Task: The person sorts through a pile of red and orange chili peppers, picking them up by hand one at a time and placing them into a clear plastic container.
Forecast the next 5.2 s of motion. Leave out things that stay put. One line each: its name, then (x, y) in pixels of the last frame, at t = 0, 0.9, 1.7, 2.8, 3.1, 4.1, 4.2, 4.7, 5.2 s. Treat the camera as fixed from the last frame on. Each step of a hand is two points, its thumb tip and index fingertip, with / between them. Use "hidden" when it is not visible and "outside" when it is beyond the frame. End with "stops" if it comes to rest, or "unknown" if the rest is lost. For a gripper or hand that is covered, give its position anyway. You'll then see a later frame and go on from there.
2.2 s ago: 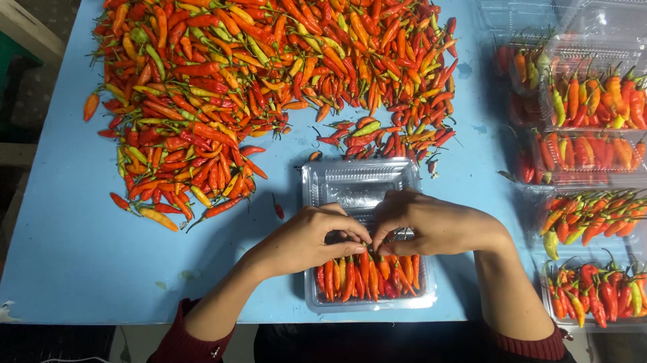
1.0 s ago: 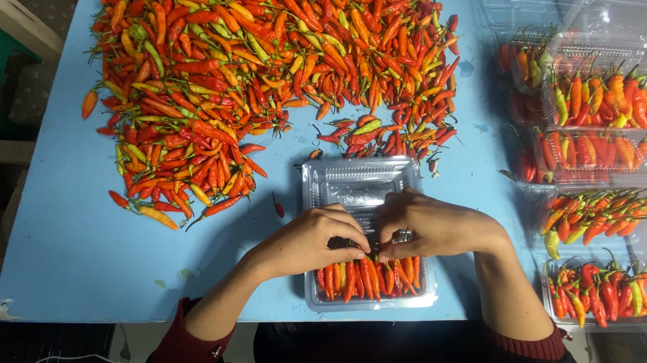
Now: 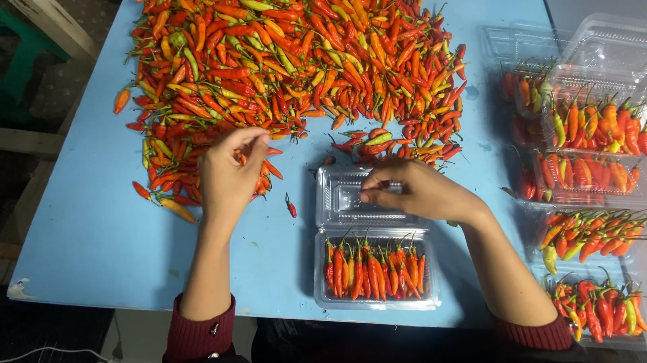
long orange-red chili pepper: hidden hidden (425, 159) (432, 264) (431, 264) (428, 266) stops
orange chili pepper: hidden hidden (300, 137) (414, 270) (416, 274) (418, 277) (417, 276) (411, 271) (411, 271)
left hand: (265, 141)/(267, 137) (277, 136)/(284, 126) (304, 138)/(300, 134) (415, 259)/(423, 260) (414, 258)/(421, 261) (420, 261)/(422, 258) (418, 256)/(422, 256) (387, 207)/(394, 204) (314, 151)/(317, 148)
right hand: (362, 201)/(362, 198) (293, 113)/(299, 113) (402, 157)/(398, 154) (429, 241)/(425, 240) (436, 242)/(431, 239) (425, 237)/(415, 224) (425, 234)/(413, 219) (419, 212)/(415, 202) (373, 164)/(368, 160)

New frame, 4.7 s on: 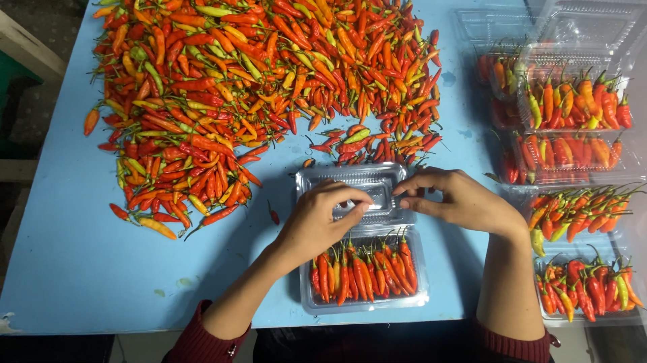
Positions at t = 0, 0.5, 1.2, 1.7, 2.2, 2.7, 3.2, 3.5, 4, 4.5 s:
thin orange-red chili pepper: hidden hidden hidden hidden (304, 172) (366, 253) (388, 264) (392, 273) stops
small red chili pepper: hidden hidden hidden (301, 127) (310, 130) (380, 209) (399, 268) stops
left hand: (365, 205)/(373, 201) (291, 154)/(293, 150) (267, 165)/(275, 157) (284, 151)/(282, 153) (298, 151)/(299, 136) (369, 235)/(376, 227) (385, 250)/(390, 242) (387, 261)/(390, 256) stops
right hand: (401, 206)/(397, 197) (351, 161)/(346, 158) (308, 105)/(311, 107) (309, 112)/(314, 111) (319, 128)/(321, 119) (397, 197)/(389, 194) (403, 252)/(404, 245) (401, 256)/(401, 248) (397, 254)/(399, 247) (394, 252)/(395, 246)

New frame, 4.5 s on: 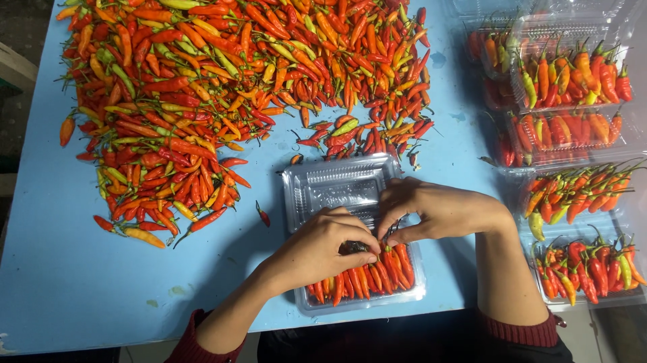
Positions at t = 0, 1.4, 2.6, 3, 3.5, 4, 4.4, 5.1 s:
small orange chili pepper: hidden (301, 144) (294, 145) (354, 181) (386, 250) (387, 253) (407, 267) (399, 272)
short red chili pepper: hidden hidden (257, 132) (307, 179) (363, 263) (368, 278) stops
left hand: (376, 258)/(377, 254) (313, 178)/(316, 173) (251, 135)/(249, 138) (291, 155)/(295, 151) (359, 235)/(360, 234) (366, 252)/(361, 247) stops
right hand: (382, 250)/(384, 242) (344, 176)/(340, 170) (316, 154)/(316, 146) (378, 185)/(371, 177) (397, 236)/(389, 237) (410, 239)/(400, 242) (444, 262)/(425, 259) (408, 258)/(402, 255)

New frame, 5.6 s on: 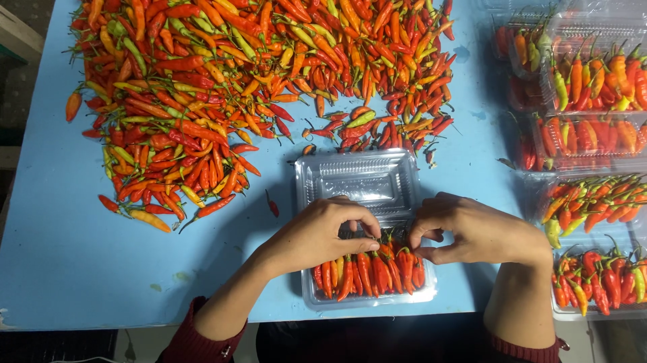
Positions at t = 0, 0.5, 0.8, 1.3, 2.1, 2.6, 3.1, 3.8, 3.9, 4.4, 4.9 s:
tiny orange-red chili pepper: hidden hidden hidden hidden hidden hidden (370, 150) (329, 213) (329, 214) (330, 216) (332, 243)
stubby red chili pepper: hidden hidden hidden hidden hidden hidden hidden hidden hidden (398, 135) (383, 158)
left hand: (376, 246)/(377, 240) (354, 192)/(355, 193) (322, 159)/(321, 154) (322, 154)/(325, 147) (390, 126)/(393, 122) (387, 123)/(392, 119) (370, 143)/(379, 138) (329, 201)/(332, 196) (328, 202)/(332, 195) (330, 203)/(335, 196) (334, 231)/(339, 222)
right hand: (422, 255)/(415, 251) (420, 221)/(420, 213) (427, 163)/(423, 160) (409, 130)/(406, 120) (422, 122)/(415, 117) (414, 131)/(414, 125) (403, 138)/(411, 136) (410, 135)/(411, 131) (406, 142)/(401, 133) (401, 142)/(409, 132) (395, 168)/(380, 144)

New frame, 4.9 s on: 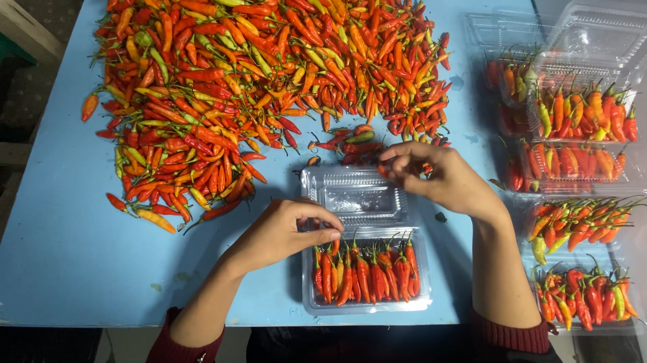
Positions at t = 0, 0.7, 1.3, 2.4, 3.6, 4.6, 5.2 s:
tiny orange-red chili pepper: (335, 247) (333, 273) (335, 273) hidden hidden hidden hidden
stubby red chili pepper: (384, 170) (350, 266) (355, 271) hidden hidden hidden hidden
little red chili pepper: hidden hidden hidden hidden (330, 208) (331, 261) (330, 261)
left hand: (337, 235)/(342, 228) (339, 259)/(337, 260) (345, 261)/(343, 260) (382, 152)/(372, 145) (328, 220)/(329, 189) (329, 268)/(335, 249) (328, 273)/(332, 257)
right hand: (395, 180)/(382, 158) (354, 275)/(348, 264) (353, 289)/(350, 288) (389, 150)/(398, 149) (410, 160)/(414, 152) (366, 267)/(373, 258) (373, 275)/(377, 265)

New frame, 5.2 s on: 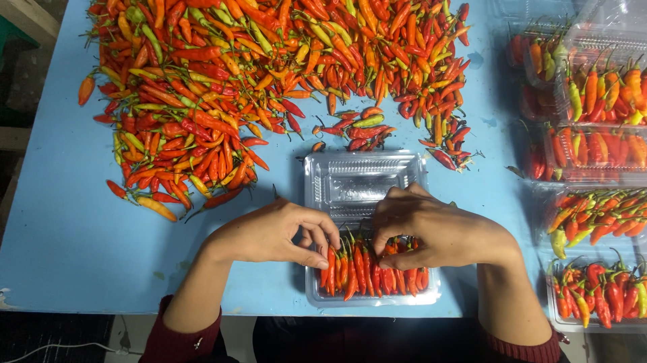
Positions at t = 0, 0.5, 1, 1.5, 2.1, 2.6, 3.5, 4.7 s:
clear plastic clamshell container: (369, 228) (369, 228) (369, 228) (369, 228) (369, 228) (370, 229) (371, 231) (609, 257)
left hand: (330, 267)/(335, 250) (339, 263)/(345, 247) (338, 243)/(341, 223) (322, 184)/(317, 147) (319, 184)/(318, 149) (325, 184)/(319, 179) (311, 230)/(328, 225) (551, 293)/(542, 240)
right hand: (378, 270)/(382, 259) (378, 260)/(382, 241) (401, 193)/(393, 173) (414, 168)/(407, 153) (411, 171)/(407, 159) (416, 200)/(413, 177) (432, 215)/(422, 193) outside

